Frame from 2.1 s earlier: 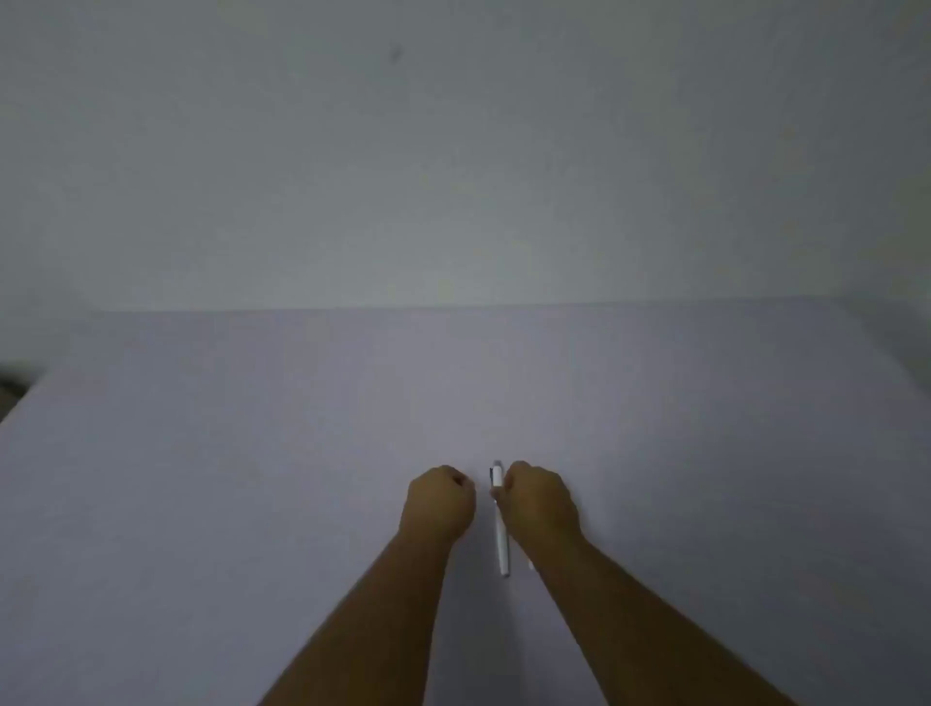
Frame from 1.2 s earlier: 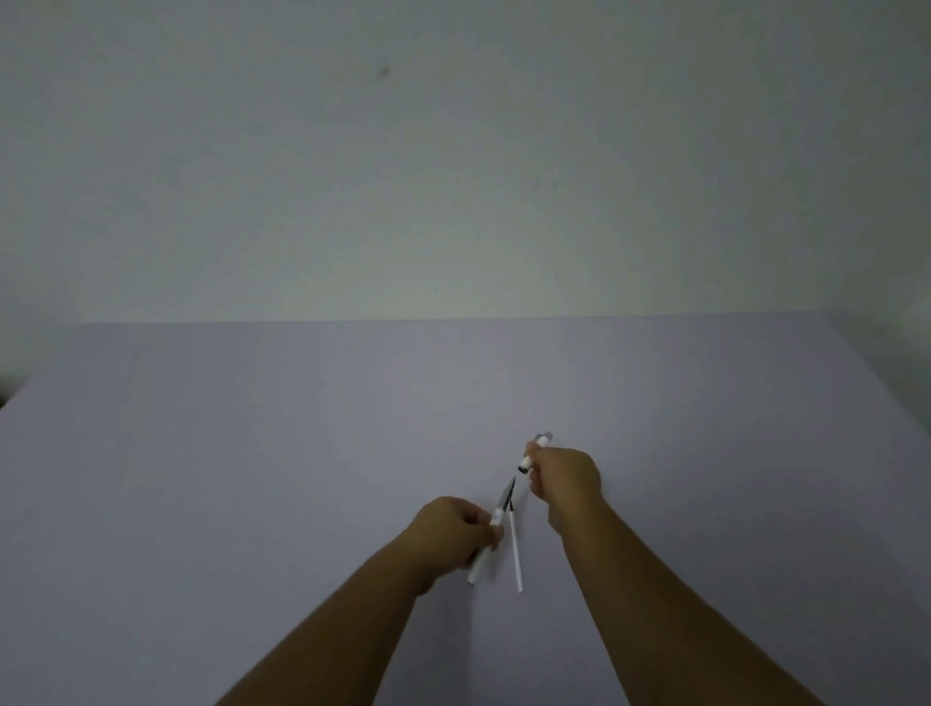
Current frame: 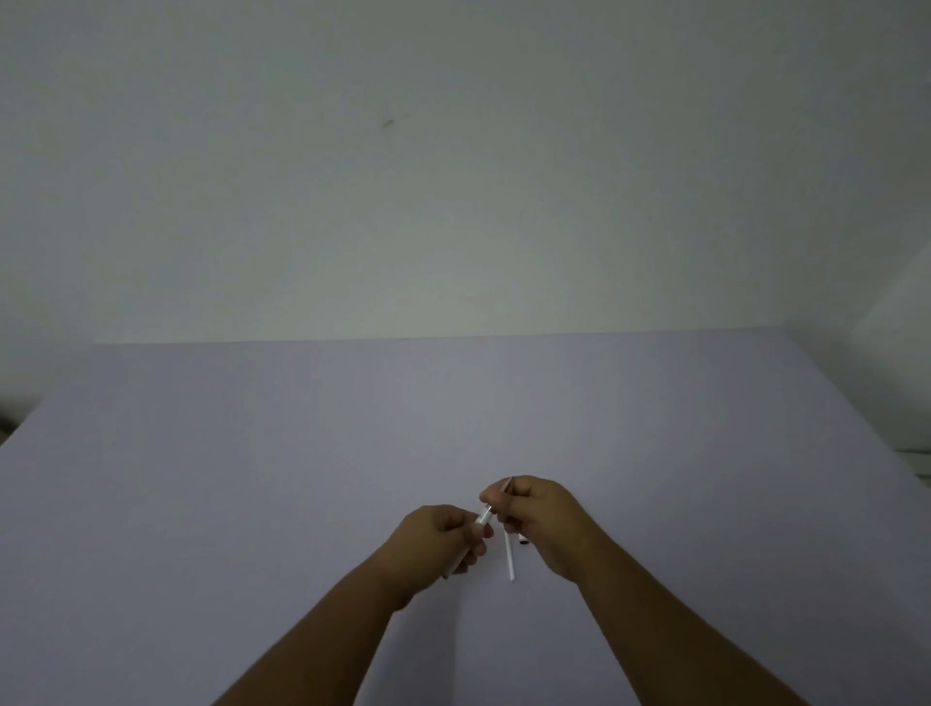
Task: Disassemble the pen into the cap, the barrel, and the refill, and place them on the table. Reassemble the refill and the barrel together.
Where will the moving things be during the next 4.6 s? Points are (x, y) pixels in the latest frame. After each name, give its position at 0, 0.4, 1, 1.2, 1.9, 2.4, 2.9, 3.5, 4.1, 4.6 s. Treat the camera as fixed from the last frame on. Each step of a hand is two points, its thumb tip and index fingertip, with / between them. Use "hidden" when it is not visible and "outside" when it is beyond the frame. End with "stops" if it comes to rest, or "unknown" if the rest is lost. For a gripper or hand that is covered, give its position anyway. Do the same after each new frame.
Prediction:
white pen barrel: (465, 544) (477, 541) (476, 540) (476, 541) (474, 541) (476, 538) (471, 551) (472, 565) (475, 570) (484, 569)
metal pen tip section: (500, 493) (502, 517) (499, 530) (499, 532) (499, 532) (509, 522) (509, 475) (547, 534) (529, 533) (529, 533)
clear refill with dark ink: hidden hidden hidden hidden hidden hidden (498, 540) (480, 498) (487, 500) (546, 493)
left hand: (476, 523)/(492, 536) (480, 531)/(491, 541) (473, 529)/(473, 548) (474, 531)/(477, 549) (471, 532)/(472, 552) (476, 532)/(479, 550) (481, 528)/(493, 509) (477, 536)/(486, 522) (482, 540)/(491, 526) (494, 542)/(498, 530)
right hand: (486, 493)/(481, 501) (493, 493)/(493, 502) (494, 526)/(500, 525) (502, 531)/(500, 525) (487, 518)/(495, 525) (491, 529)/(492, 510) (503, 478)/(500, 468) (549, 530)/(545, 538) (541, 513)/(543, 515) (555, 484)/(555, 498)

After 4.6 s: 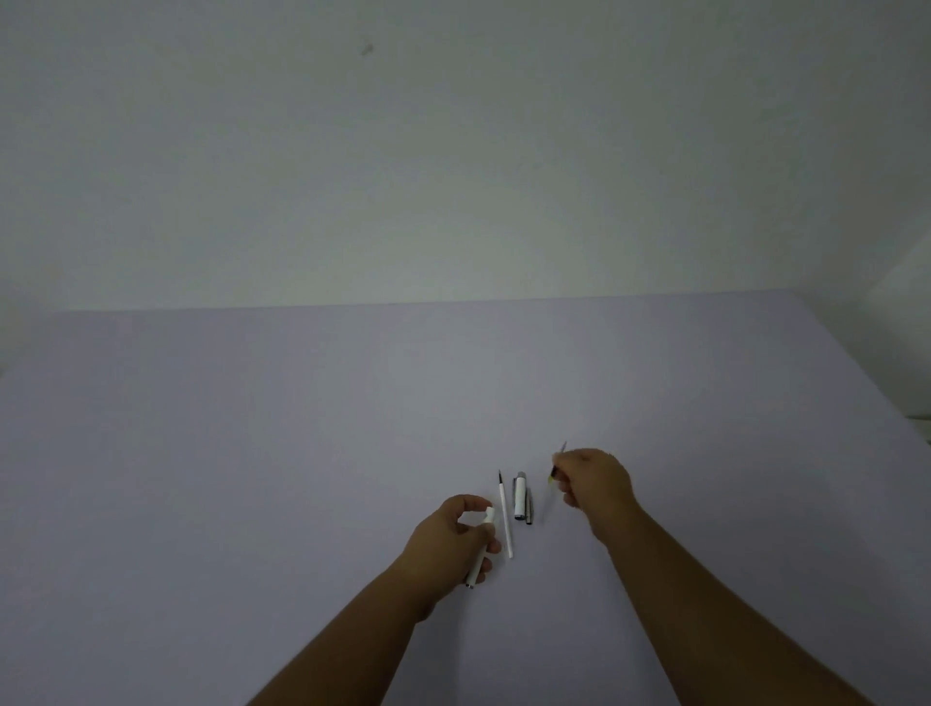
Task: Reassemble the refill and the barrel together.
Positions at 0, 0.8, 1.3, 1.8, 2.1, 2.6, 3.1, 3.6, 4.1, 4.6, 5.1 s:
white pen barrel: (480, 547) (463, 550) (451, 551) (436, 537) (455, 536) (482, 520) (469, 542) (466, 547) (468, 547) (470, 547) (472, 528)
metal pen tip section: (529, 507) (529, 507) (529, 507) (529, 507) (529, 507) (529, 507) (529, 507) (527, 479) (524, 450) (498, 492) (497, 512)
white pen refill: (505, 515) (505, 515) (507, 518) (479, 477) (485, 475) (497, 496) (486, 499) (485, 504) (488, 504) hidden hidden
clear refill with dark ink: (551, 482) (539, 506) hidden hidden hidden (553, 521) stops
left hand: (490, 521)/(494, 508) (471, 540)/(477, 527) (463, 539)/(466, 527) (447, 531)/(450, 526) (465, 532)/(470, 529) (490, 519)/(494, 512) (482, 531)/(490, 508) (479, 534)/(485, 513) (479, 535)/(487, 513) (481, 535)/(485, 519) (480, 523)/(478, 529)
right hand: (555, 458)/(554, 473) (541, 480)/(554, 501) (497, 468)/(509, 469) (483, 440)/(484, 460) (505, 440)/(497, 458) (507, 480)/(510, 491) (551, 500)/(545, 510) (532, 493)/(543, 504) (525, 451)/(520, 440) (499, 495)/(493, 483) (487, 498)/(503, 508)

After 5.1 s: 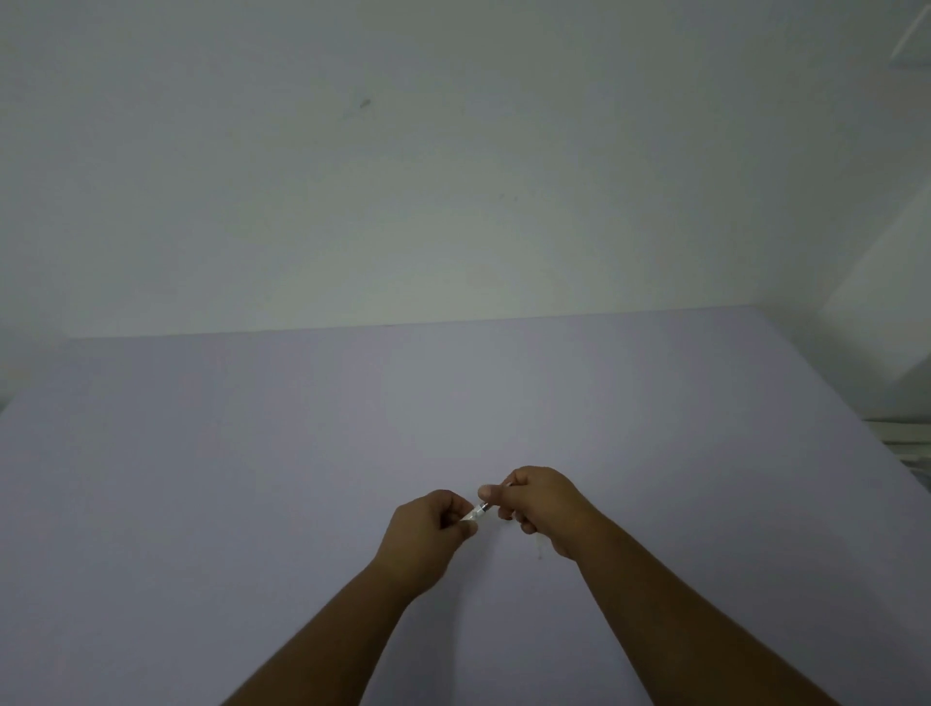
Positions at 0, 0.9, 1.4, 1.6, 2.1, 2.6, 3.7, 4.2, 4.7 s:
white pen barrel: (467, 521) (463, 518) (463, 512) (464, 513) (469, 515) (470, 515) (470, 514) (475, 513) (440, 528)
metal pen tip section: (489, 504) (493, 508) (494, 503) (491, 506) (496, 509) (495, 509) (493, 506) (497, 505) (458, 477)
left hand: (474, 517)/(472, 521) (468, 517)/(468, 519) (469, 511)/(469, 514) (468, 512)/(468, 516) (473, 515)/(474, 519) (475, 515)/(475, 519) (474, 511)/(472, 514) (478, 505)/(476, 509) (455, 511)/(458, 506)
right hand: (479, 493)/(495, 503) (488, 490)/(496, 520) (486, 498)/(494, 503) (481, 490)/(492, 512) (482, 484)/(496, 516) (482, 489)/(493, 517) (489, 498)/(494, 506) (494, 507)/(496, 512) (514, 467)/(520, 475)

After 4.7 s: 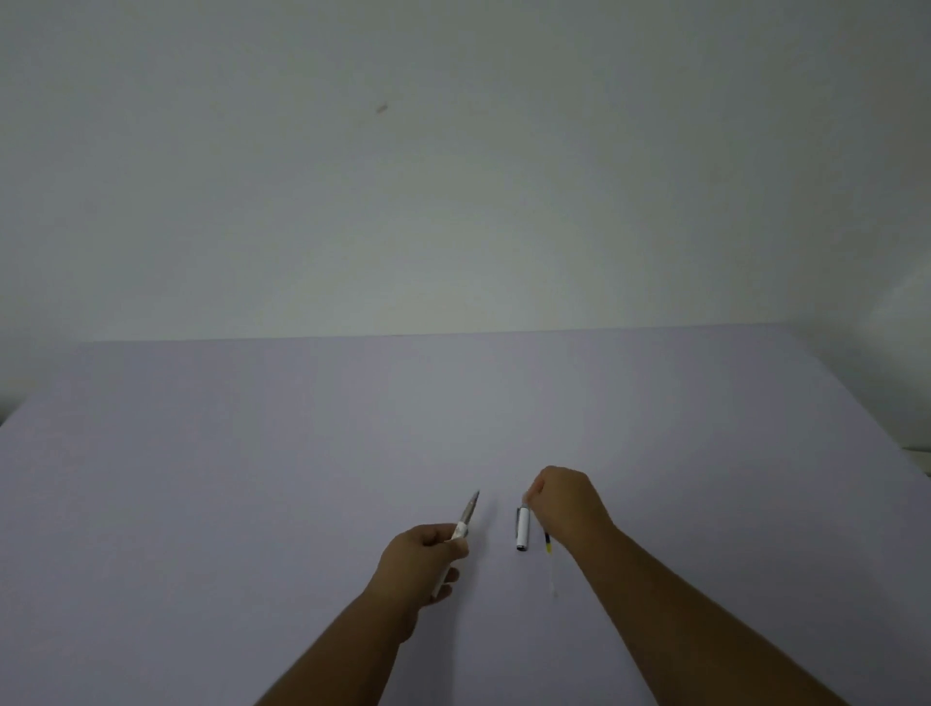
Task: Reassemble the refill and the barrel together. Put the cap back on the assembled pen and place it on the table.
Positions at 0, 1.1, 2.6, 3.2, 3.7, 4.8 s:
white pen barrel: (449, 560) (498, 574) (508, 567) stops
white pen cap with clip: (522, 527) (518, 466) (500, 505) (510, 506) (511, 508) (499, 508)
metal pen tip section: (470, 507) (506, 509) hidden hidden hidden hidden
left hand: (466, 543)/(468, 537) (511, 567)/(510, 544) (510, 548)/(508, 541) (516, 548)/(508, 538) (515, 547)/(506, 540) (496, 538)/(486, 527)
right hand: (529, 494)/(535, 502) (512, 454)/(512, 454) (553, 543)/(555, 549) (535, 544)/(535, 552) (534, 544)/(535, 550) (533, 542)/(542, 549)

